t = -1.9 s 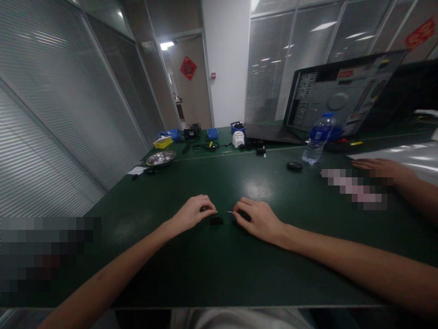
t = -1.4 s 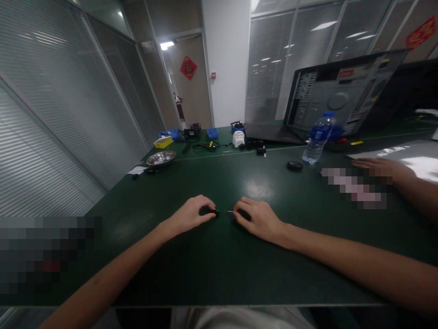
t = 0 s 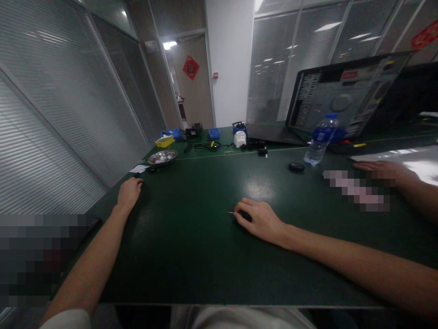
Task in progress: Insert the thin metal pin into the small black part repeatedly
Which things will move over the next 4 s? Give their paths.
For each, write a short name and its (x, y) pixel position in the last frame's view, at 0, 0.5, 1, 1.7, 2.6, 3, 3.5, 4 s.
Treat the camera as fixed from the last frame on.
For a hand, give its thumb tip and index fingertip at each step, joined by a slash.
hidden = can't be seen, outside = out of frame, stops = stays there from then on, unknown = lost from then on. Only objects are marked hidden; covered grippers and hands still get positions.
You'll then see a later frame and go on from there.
small black plastic part: (141, 184) (141, 184) (140, 182) (218, 214) (218, 217) (219, 217) (225, 220) (221, 221)
left hand: (142, 184)/(144, 182) (142, 184)/(143, 183) (141, 184)/(141, 183) (222, 219)/(222, 216) (225, 221)/(226, 218) (225, 221)/(227, 218) (225, 223)/(231, 220) (222, 214)/(225, 214)

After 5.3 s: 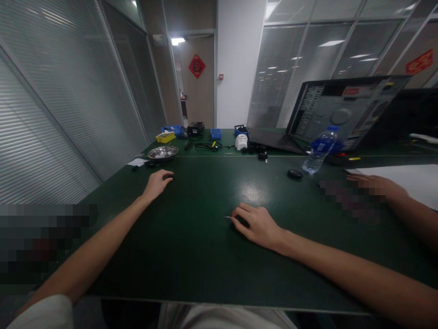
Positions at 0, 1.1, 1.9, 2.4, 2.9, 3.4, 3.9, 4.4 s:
small black plastic part: (168, 177) (147, 176) (148, 173) (149, 174) (196, 191) (217, 213) (221, 215) (223, 216)
left hand: (173, 179)/(175, 175) (149, 176)/(148, 176) (149, 176)/(149, 174) (149, 177)/(153, 173) (196, 194)/(202, 189) (223, 216)/(227, 211) (224, 216)/(230, 215) (223, 217)/(230, 215)

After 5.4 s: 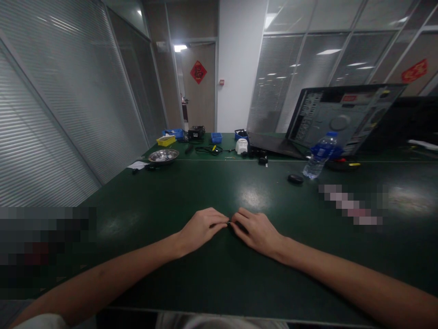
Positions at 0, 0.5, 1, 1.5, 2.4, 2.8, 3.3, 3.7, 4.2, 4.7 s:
small black plastic part: (224, 225) (225, 224) (218, 217) (163, 179) (143, 178) (150, 179) (219, 219) (218, 219) (219, 221) (220, 217)
left hand: (227, 227)/(234, 223) (215, 217)/(227, 215) (223, 222)/(227, 218) (166, 181)/(168, 178) (144, 180)/(146, 178) (154, 181)/(154, 181) (224, 223)/(225, 220) (224, 223)/(227, 219) (226, 226)/(229, 222) (226, 219)/(229, 217)

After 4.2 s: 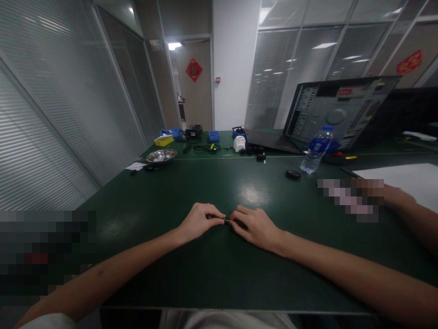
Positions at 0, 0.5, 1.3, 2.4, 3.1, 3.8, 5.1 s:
small black plastic part: (218, 218) (219, 215) (217, 215) (143, 181) (140, 180) (142, 181) (218, 217)
left hand: (225, 223)/(228, 220) (225, 217)/(227, 214) (223, 221)/(226, 217) (145, 181)/(147, 179) (143, 180)/(144, 178) (144, 181)/(144, 181) (224, 220)/(225, 217)

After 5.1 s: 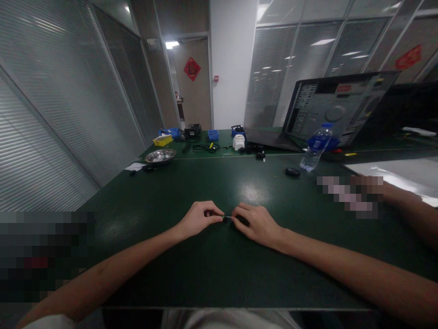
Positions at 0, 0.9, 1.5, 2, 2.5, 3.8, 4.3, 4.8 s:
small black plastic part: (218, 216) (224, 220) (215, 215) (163, 182) (139, 181) (139, 181) (215, 212) (217, 215)
left hand: (223, 219)/(224, 216) (221, 212)/(224, 211) (222, 221)/(226, 215) (165, 184)/(169, 181) (141, 181)/(143, 178) (141, 181)/(142, 181) (216, 213)/(216, 212) (223, 219)/(225, 216)

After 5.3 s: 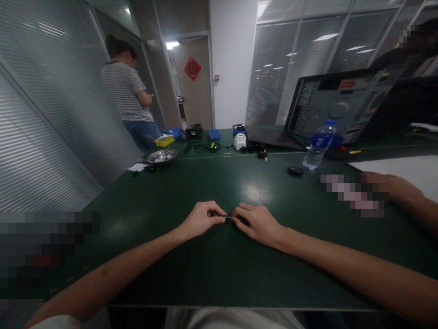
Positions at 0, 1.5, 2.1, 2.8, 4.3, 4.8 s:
small black plastic part: (219, 217) (222, 221) (215, 212) (178, 184) (145, 181) (145, 182)
left hand: (226, 221)/(227, 217) (228, 225)/(232, 220) (221, 215)/(225, 209) (181, 185)/(184, 182) (149, 181)/(149, 178) (149, 181)/(149, 179)

